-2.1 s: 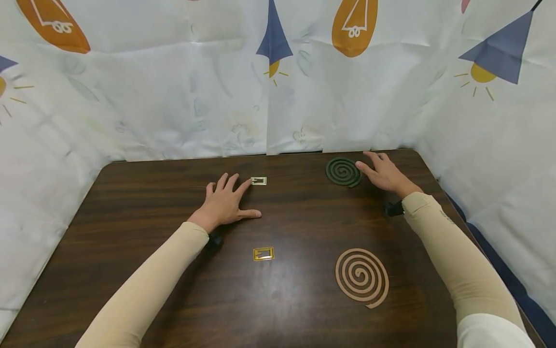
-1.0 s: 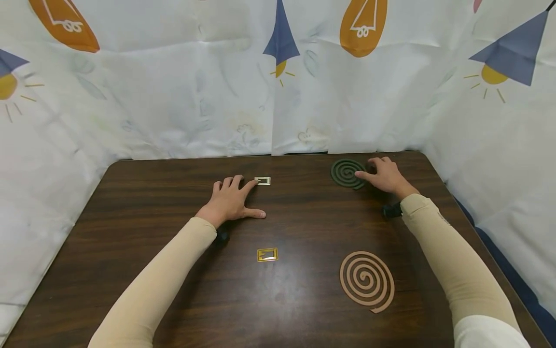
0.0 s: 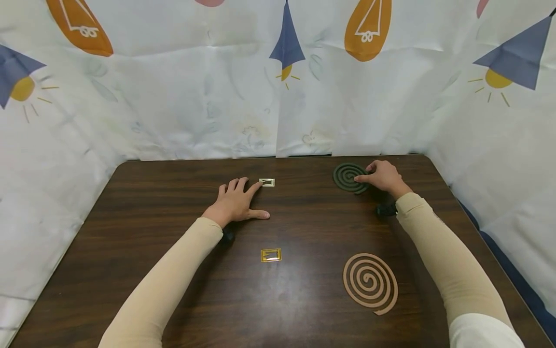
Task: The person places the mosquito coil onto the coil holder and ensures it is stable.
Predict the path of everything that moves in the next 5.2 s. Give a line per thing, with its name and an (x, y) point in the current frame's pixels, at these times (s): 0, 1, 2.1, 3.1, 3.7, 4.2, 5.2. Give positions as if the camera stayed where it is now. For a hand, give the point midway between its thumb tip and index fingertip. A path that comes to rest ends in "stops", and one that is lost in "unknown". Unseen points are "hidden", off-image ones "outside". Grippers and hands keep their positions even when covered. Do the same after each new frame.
dark green mosquito coil: (351, 178) (350, 178) (353, 175) (347, 170) (339, 165) (334, 164) (321, 161)
right hand: (356, 175) (353, 173) (354, 167) (346, 160) (340, 154) (336, 153) (319, 153)

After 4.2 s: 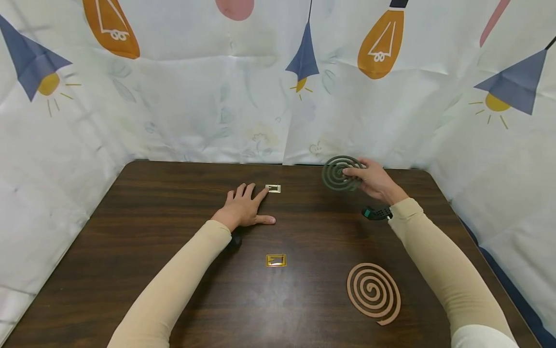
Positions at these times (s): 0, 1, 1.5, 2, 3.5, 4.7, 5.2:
dark green mosquito coil: (341, 173) (330, 170) (323, 171) (315, 172) (297, 173) (284, 179) (281, 180)
right hand: (343, 162) (327, 162) (318, 163) (311, 164) (291, 166) (278, 169) (273, 174)

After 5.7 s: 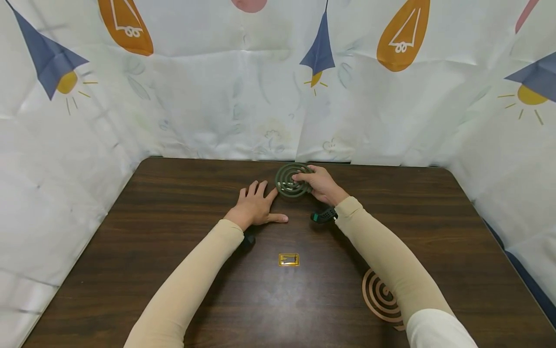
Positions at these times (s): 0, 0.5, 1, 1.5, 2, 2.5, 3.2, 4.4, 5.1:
right hand: (286, 173) (286, 173) (287, 171) (287, 171) (285, 174) (285, 175) (288, 169) (305, 168) (318, 168)

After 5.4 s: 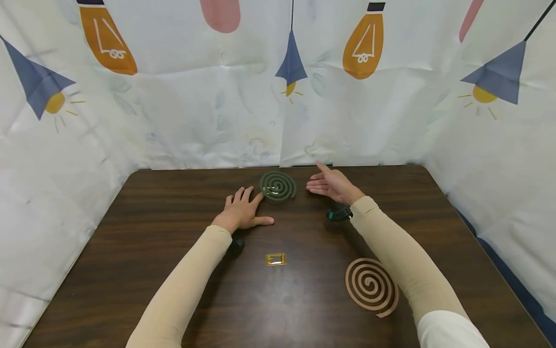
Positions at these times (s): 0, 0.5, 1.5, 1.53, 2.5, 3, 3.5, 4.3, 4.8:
right hand: (307, 170) (319, 169) (340, 188) (340, 189) (354, 230) (357, 251) (359, 258) (362, 265) (364, 261)

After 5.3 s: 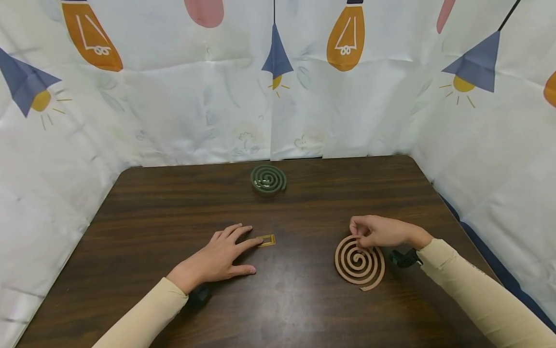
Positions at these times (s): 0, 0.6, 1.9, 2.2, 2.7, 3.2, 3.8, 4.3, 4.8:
tan mosquito coil: (359, 260) (356, 254) (353, 248) (351, 245) (350, 240) (348, 232) (344, 229) (341, 226) (335, 224)
right hand: (351, 243) (345, 245) (340, 243) (338, 238) (337, 232) (336, 224) (333, 221) (330, 218) (325, 216)

